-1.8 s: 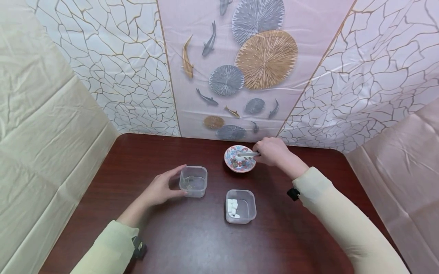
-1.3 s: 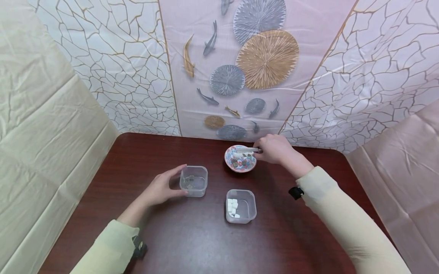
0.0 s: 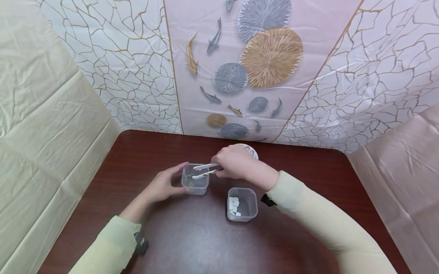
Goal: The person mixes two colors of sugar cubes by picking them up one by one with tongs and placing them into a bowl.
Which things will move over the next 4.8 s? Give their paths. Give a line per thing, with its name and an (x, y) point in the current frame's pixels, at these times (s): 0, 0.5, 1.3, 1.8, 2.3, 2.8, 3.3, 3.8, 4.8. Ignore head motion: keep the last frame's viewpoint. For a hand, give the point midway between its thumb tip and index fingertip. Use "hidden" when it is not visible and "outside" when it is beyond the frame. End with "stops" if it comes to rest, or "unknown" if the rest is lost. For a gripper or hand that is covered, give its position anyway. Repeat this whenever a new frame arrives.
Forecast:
small white tongs: (207, 170) (202, 173) (200, 176) (200, 173) (200, 175) (199, 174) (197, 175) (205, 169) (246, 155)
brown sugar cube: hidden hidden hidden hidden hidden hidden (191, 179) (193, 173) (233, 157)
right hand: (223, 170) (218, 172) (215, 174) (214, 171) (215, 173) (214, 172) (212, 171) (222, 169) (260, 156)

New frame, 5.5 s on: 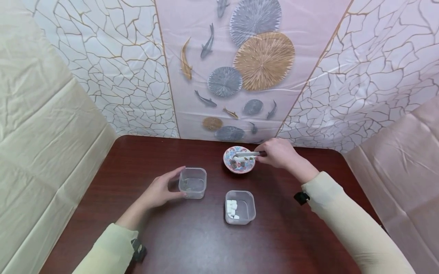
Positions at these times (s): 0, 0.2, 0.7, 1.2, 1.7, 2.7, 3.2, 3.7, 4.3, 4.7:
small white tongs: (248, 155) (248, 156) (247, 158) (242, 154) (218, 164) (196, 176) (193, 176) (195, 176) (191, 177) (192, 178)
right hand: (259, 156) (258, 157) (259, 159) (253, 154) (232, 165) (213, 173) (208, 173) (211, 174) (207, 173) (207, 174)

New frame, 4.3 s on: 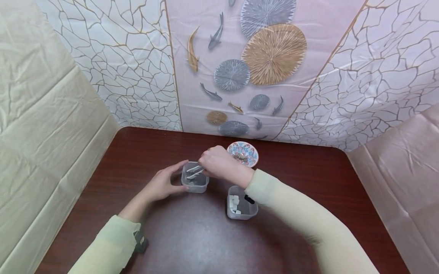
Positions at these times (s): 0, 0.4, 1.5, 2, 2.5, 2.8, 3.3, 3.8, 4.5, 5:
small white tongs: (195, 172) (195, 173) (238, 154) (253, 154) (252, 158) (252, 154) (240, 155) (217, 164) (199, 172) (197, 171)
brown sugar cube: hidden (188, 177) (224, 155) (240, 156) hidden hidden hidden hidden hidden hidden
right hand: (211, 168) (211, 169) (256, 157) (268, 156) (267, 159) (265, 155) (252, 155) (232, 163) (215, 170) (211, 169)

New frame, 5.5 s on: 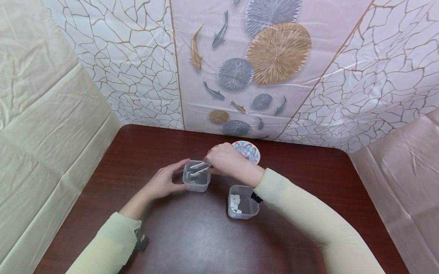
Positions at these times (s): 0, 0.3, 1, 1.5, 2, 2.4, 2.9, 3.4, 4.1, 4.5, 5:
small white tongs: (200, 169) (199, 171) (198, 170) (197, 171) (197, 171) (197, 170) (195, 172) (208, 166) (246, 151) (254, 148) (256, 149)
brown sugar cube: hidden hidden hidden hidden hidden hidden (188, 176) (196, 168) (232, 151) (242, 149) hidden
right hand: (215, 167) (216, 169) (213, 167) (213, 169) (213, 168) (213, 168) (212, 169) (226, 166) (260, 153) (266, 150) (268, 151)

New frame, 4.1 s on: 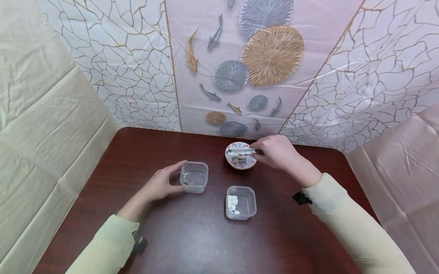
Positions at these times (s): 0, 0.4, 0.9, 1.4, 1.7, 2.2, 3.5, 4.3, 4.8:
small white tongs: (242, 151) (251, 149) (253, 150) (245, 152) (229, 156) (207, 168) (196, 170) (197, 175) (200, 175)
brown sugar cube: (228, 152) (238, 150) hidden hidden hidden hidden hidden hidden hidden
right hand: (256, 153) (263, 151) (264, 152) (255, 151) (244, 157) (225, 166) (211, 168) (213, 172) (215, 170)

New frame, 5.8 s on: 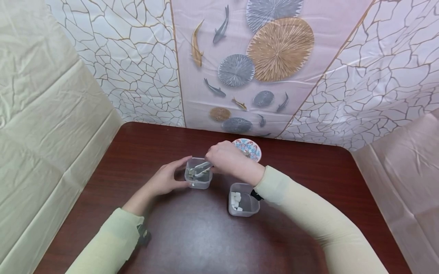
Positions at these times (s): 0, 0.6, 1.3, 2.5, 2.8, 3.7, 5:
small white tongs: (202, 169) (200, 170) (209, 162) (255, 152) (256, 155) (229, 156) (201, 166)
brown sugar cube: hidden (192, 174) (197, 166) (243, 154) hidden hidden hidden
right hand: (217, 166) (215, 165) (225, 161) (269, 152) (268, 155) (245, 157) (216, 166)

